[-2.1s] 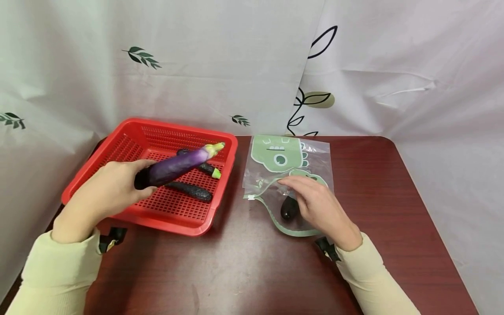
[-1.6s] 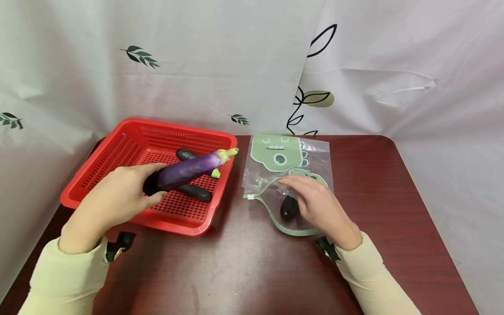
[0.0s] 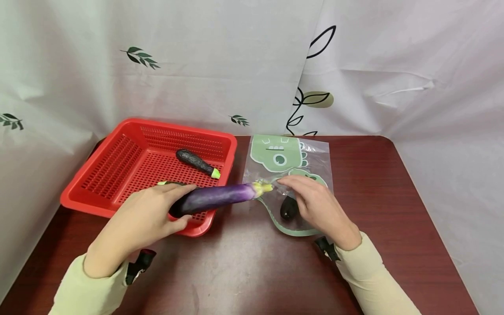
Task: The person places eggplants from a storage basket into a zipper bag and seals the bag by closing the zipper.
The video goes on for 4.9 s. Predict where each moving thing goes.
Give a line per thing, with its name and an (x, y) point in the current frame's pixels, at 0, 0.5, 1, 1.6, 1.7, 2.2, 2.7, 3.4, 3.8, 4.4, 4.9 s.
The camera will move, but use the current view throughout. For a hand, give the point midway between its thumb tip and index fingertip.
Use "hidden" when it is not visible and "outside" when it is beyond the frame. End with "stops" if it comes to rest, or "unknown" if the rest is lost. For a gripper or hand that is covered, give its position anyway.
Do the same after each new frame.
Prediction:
large purple eggplant: (219, 197) (224, 201) (228, 202) (233, 202) (234, 202) (244, 204) (251, 206) (261, 206) (264, 204) (267, 202) (269, 200)
left hand: (187, 203) (193, 206) (196, 207) (205, 207) (208, 208) (219, 209) (228, 216) (244, 222) (248, 220) (251, 215) (253, 213)

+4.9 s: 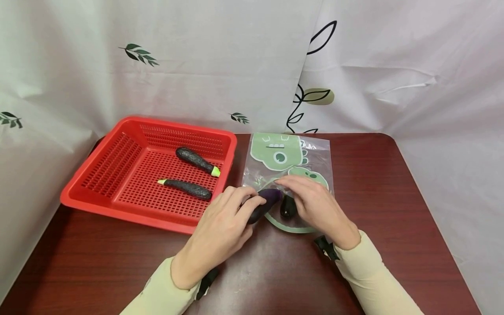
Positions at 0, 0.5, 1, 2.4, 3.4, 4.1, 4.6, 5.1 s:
large purple eggplant: (269, 199) (270, 198) (272, 197) (277, 194) (282, 192) (285, 190) (286, 190) (289, 188)
left hand: (253, 211) (254, 210) (255, 210) (265, 209) (270, 209) (271, 201) (272, 197) (275, 196)

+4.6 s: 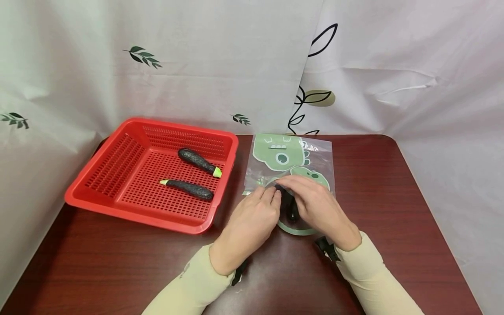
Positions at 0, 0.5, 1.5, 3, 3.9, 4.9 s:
large purple eggplant: (287, 190) (290, 189) (293, 185) (297, 186) stops
left hand: (273, 197) (276, 197) (281, 200) (283, 201) (287, 222) (267, 225)

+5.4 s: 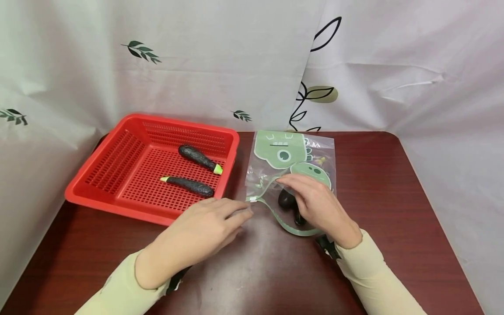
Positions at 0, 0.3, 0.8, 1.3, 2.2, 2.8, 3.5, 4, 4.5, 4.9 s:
left hand: (243, 224) (221, 217) (193, 199) (179, 182) (166, 169) (167, 173) (166, 175) (166, 179) stops

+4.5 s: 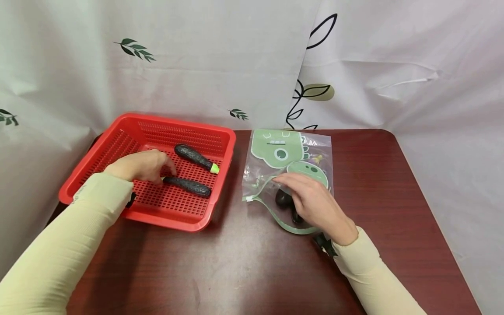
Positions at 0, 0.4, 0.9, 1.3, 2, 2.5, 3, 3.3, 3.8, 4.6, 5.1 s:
slender dark eggplant: (186, 185) (186, 184) (186, 185) (186, 184) (183, 180) (180, 177) (177, 171) (175, 168) stops
left hand: (162, 183) (163, 183) (164, 183) (162, 182) (158, 179) (154, 177) (150, 173) (147, 172) (141, 173) (139, 177) (140, 183)

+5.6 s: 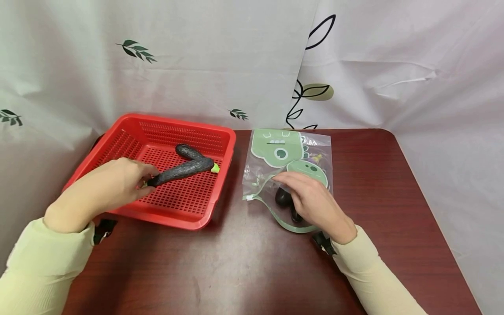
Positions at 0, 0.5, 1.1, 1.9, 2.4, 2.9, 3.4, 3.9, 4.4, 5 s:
slender dark eggplant: (178, 172) (185, 177) (195, 182) (216, 193) (226, 199) (229, 198) (235, 201) (240, 202) (247, 200) (254, 199)
left hand: (147, 189) (155, 196) (166, 198) (186, 212) (195, 218) (199, 218) (203, 221) (209, 221) (215, 221) (225, 220)

